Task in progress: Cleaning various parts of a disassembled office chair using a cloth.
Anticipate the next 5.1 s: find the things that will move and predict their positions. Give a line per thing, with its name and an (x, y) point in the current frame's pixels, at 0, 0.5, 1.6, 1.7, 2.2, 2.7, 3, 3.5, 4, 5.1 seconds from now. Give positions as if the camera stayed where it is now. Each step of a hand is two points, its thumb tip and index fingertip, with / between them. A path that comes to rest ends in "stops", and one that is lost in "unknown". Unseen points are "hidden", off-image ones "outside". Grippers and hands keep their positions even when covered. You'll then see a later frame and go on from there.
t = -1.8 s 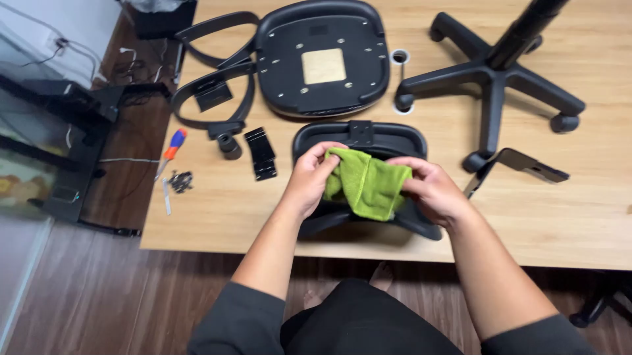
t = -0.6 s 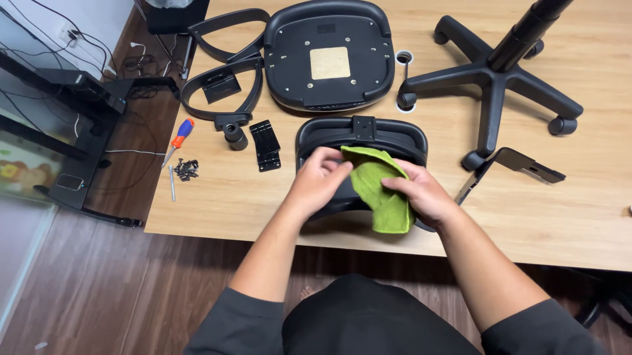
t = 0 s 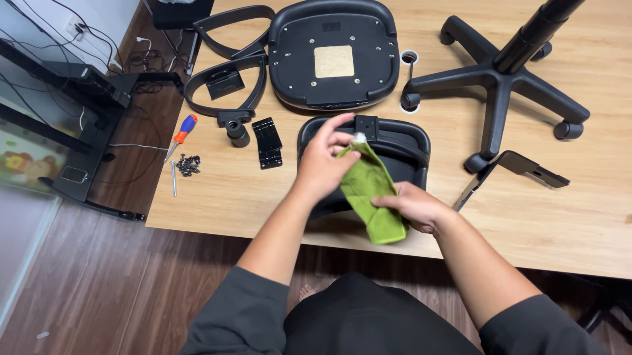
green cleaning cloth: (372, 192) (377, 185) (371, 207) (373, 203) (388, 177) (387, 215) (376, 235) (356, 230) (400, 217) (375, 189)
black mesh chair backrest: (362, 170) (362, 170) (347, 182) (344, 182) (358, 191) (354, 192) (353, 188) (355, 168) (343, 173) (359, 158)
left hand: (359, 154)/(354, 118) (385, 210)/(387, 193) (305, 213)/(294, 181) (297, 209)/(276, 201) (320, 202)/(302, 211) (320, 190)/(298, 155) (319, 172)/(314, 130) (347, 144)/(361, 109) (369, 218)/(361, 212) (359, 189)/(354, 206)
right hand: (375, 201)/(368, 202) (385, 175)/(376, 176) (372, 202)/(367, 202) (374, 194)/(369, 193) (386, 171)/(383, 170) (388, 204)/(382, 203) (378, 224)/(371, 225) (360, 220)/(350, 221) (401, 213)/(400, 209) (378, 203)/(371, 181)

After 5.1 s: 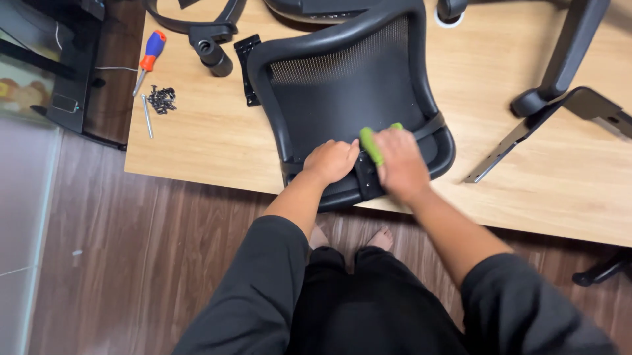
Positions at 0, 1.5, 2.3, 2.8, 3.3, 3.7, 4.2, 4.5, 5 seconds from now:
green cleaning cloth: (375, 143) (384, 142) (449, 88) (434, 167) (432, 162) (430, 171) (427, 164) (398, 175) (372, 165)
right hand: (378, 161)/(371, 133) (365, 163)/(372, 138) (453, 90)/(465, 82) (425, 188)/(429, 162) (425, 176)/(422, 157) (418, 185)/(431, 164) (421, 179)/(434, 157) (399, 194)/(400, 170) (359, 181)/(362, 155)

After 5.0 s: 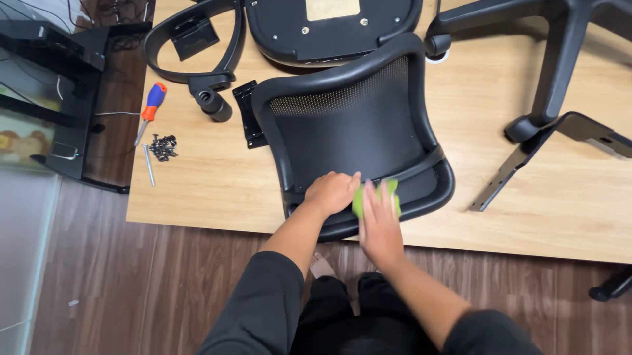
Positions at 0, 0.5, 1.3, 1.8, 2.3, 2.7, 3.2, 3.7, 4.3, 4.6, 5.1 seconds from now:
green cleaning cloth: (375, 198) (374, 188) (369, 218) (303, 215) (336, 186) (296, 180) (310, 198) (279, 190) (321, 206) (297, 203) (314, 202)
left hand: (355, 177)/(351, 192) (355, 176)/(349, 191) (371, 213)/(362, 201) (300, 221)/(289, 204) (355, 199)/(347, 175) (315, 183)/(310, 174) (305, 223)/(316, 192) (272, 206)/(267, 183) (351, 224)/(341, 199) (313, 219)/(304, 194) (333, 219)/(335, 201)
right hand: (363, 215)/(365, 190) (363, 207)/(363, 182) (386, 201)/(369, 199) (371, 192)/(372, 175) (364, 188)/(373, 183) (361, 183)/(374, 180) (362, 180)/(376, 178) stops

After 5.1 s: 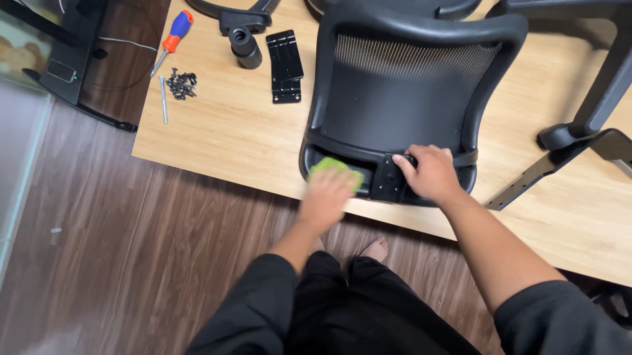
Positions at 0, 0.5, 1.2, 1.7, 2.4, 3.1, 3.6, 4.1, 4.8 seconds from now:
green cleaning cloth: (336, 173) (307, 116) (327, 36) outside (322, 104) outside (491, 20) (452, 25) (515, 26)
black mesh chair backrest: (400, 104) (402, 117) (417, 100) (422, 104) (415, 103) (419, 105) (416, 104) (414, 105) (401, 115)
left hand: (352, 193)/(358, 175) (304, 126)/(299, 104) (330, 48)/(315, 33) outside (326, 115)/(314, 97) (372, 10)/outside (486, 54)/(521, 15) (431, 51)/(462, 14) (501, 43)/(516, 16)

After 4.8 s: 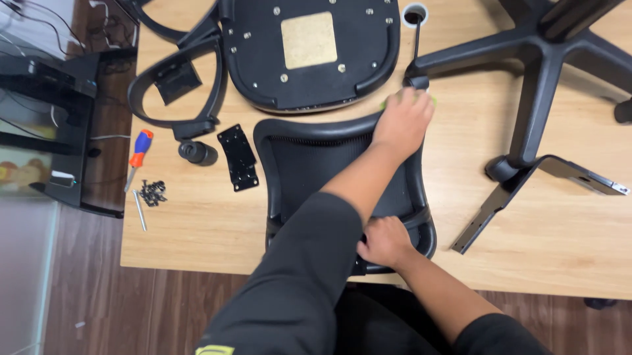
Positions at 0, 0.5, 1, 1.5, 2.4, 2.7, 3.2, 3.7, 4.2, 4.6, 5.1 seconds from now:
green cleaning cloth: (427, 101) (418, 102) (396, 105) (393, 100) (407, 188) (409, 151) (381, 170) (296, 207) (317, 221) (357, 181) (349, 189)
left hand: (418, 117)/(425, 92) (406, 124)/(417, 110) (395, 122)/(384, 93) (355, 125)/(345, 115) (347, 130)/(337, 122) (355, 134)/(344, 127) (331, 149)/(319, 128) (328, 152)/(314, 135) (332, 154)/(318, 137) (277, 176)/(261, 155) (273, 215)/(266, 204)
right hand: (357, 239)/(366, 236) (344, 238)/(358, 234) (385, 166)/(404, 129) (397, 130)/(400, 101) (410, 191)/(415, 182) (409, 157)/(418, 153) (385, 188)/(391, 178) (298, 200)/(299, 196) (328, 218)/(324, 215) (377, 173)/(377, 165) (361, 198)/(355, 182)

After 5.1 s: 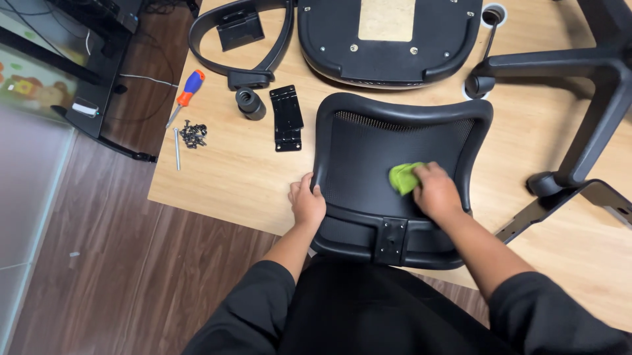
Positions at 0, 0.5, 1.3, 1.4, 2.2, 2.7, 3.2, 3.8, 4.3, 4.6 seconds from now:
green cleaning cloth: (406, 177) (388, 160) (369, 146) (376, 186) (475, 199) (415, 218) (454, 236) (345, 168) (388, 173) (450, 141)
black mesh chair backrest: (397, 177) (400, 176) (402, 177) (400, 177) (397, 170) (392, 158) (395, 160) stops
left hand: (318, 188)/(312, 175) (389, 233)/(367, 214) (390, 233)/(366, 216) (391, 234)/(367, 218) (391, 228)/(366, 213) (396, 222)/(367, 210) (391, 221)/(368, 203) (389, 222)/(364, 210) stops
right hand: (417, 189)/(414, 172) (389, 166)/(386, 156) (381, 158)/(374, 146) (389, 189)/(388, 187) (481, 200)/(491, 187) (416, 228)/(418, 218) (456, 224)/(460, 218) (355, 176)/(351, 170) (395, 178)/(386, 171) (457, 139)/(463, 131)

